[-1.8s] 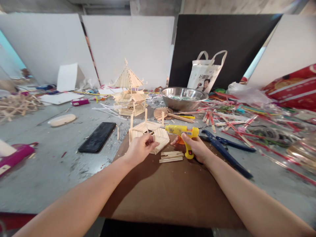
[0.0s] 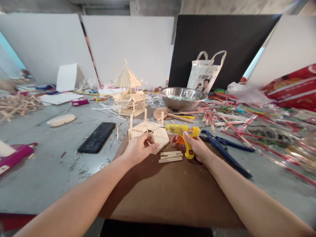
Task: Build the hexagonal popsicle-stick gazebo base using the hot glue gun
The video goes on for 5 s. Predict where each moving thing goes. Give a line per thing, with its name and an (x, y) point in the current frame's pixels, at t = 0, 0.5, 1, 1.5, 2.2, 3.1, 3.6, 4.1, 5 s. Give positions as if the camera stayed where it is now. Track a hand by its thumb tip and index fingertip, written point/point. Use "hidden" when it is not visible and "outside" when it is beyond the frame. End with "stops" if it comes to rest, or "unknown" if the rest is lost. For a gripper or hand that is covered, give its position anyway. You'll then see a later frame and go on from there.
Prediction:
right hand: (184, 132)/(180, 140) (183, 132)/(179, 139) (183, 132)/(175, 136) stops

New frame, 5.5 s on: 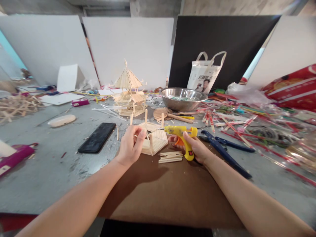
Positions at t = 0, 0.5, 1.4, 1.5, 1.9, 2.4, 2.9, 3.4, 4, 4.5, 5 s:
hexagonal popsicle-stick base: (149, 136) (149, 136) (143, 133) (143, 133) (146, 135) stops
wooden post stick: hidden hidden hidden hidden hidden hidden hidden (158, 146) (155, 143) (154, 149) (155, 157)
left hand: (143, 132)/(142, 133) (164, 170)/(161, 173) (163, 154)/(160, 150) (162, 155)/(158, 151) (157, 152)/(152, 154) (167, 163)/(166, 160) (161, 161)/(160, 164) (161, 146)/(161, 143) (160, 145)/(156, 144) (159, 148)/(156, 147) (160, 153)/(156, 153)
right hand: (183, 132)/(176, 137) (187, 127)/(178, 136) (187, 128)/(179, 138) (187, 128)/(179, 138) (189, 127)/(178, 137) (190, 127)/(179, 136) (189, 127)/(179, 136) (191, 127)/(181, 136) (191, 127)/(180, 136) (185, 132)/(178, 143) (188, 129)/(179, 139)

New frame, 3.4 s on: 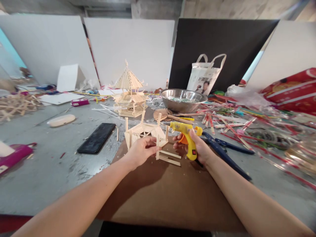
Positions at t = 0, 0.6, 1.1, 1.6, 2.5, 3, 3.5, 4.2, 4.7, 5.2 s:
yellow hot glue gun: (188, 133) (187, 132) (184, 138) (187, 136) (185, 136) (188, 134) stops
wooden post stick: (158, 147) (155, 145) (154, 150) (155, 158) stops
left hand: (161, 148)/(161, 144) (160, 147)/(156, 145) (159, 149)/(156, 148) (160, 155)/(156, 154) (160, 158)/(159, 159) (159, 156)/(156, 159) (159, 157)/(161, 157) (158, 159)/(158, 160) stops
right hand: (191, 129)/(181, 138) (191, 129)/(180, 137) (185, 134)/(178, 144) (188, 130)/(179, 140) (187, 131)/(180, 143) (189, 128)/(181, 138) stops

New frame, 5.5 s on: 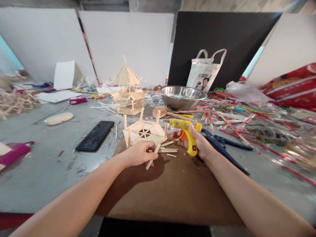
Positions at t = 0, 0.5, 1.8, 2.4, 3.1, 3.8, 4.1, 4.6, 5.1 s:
yellow hot glue gun: (187, 130) (188, 129) (177, 142) (177, 143) (173, 145) stops
wooden post stick: (153, 157) (152, 143) (147, 137) (148, 139) stops
left hand: (158, 156)/(159, 155) (156, 143)/(153, 143) (148, 134)/(148, 135) (149, 138)/(149, 138) stops
right hand: (190, 124)/(181, 134) (192, 124)/(182, 133) (172, 147)/(172, 149) (172, 148)/(173, 151) (168, 151)/(174, 154) (167, 153)/(166, 152) (167, 153)/(164, 150) stops

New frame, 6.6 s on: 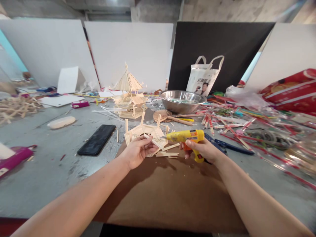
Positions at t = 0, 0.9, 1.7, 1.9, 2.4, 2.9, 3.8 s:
left hand: (152, 139)/(153, 139) (157, 143)/(155, 140) (148, 140)/(149, 137) stops
right hand: (186, 142)/(184, 145) (187, 142)/(186, 148) (187, 143)/(188, 148) (189, 144)/(191, 149) (189, 145)/(193, 150) stops

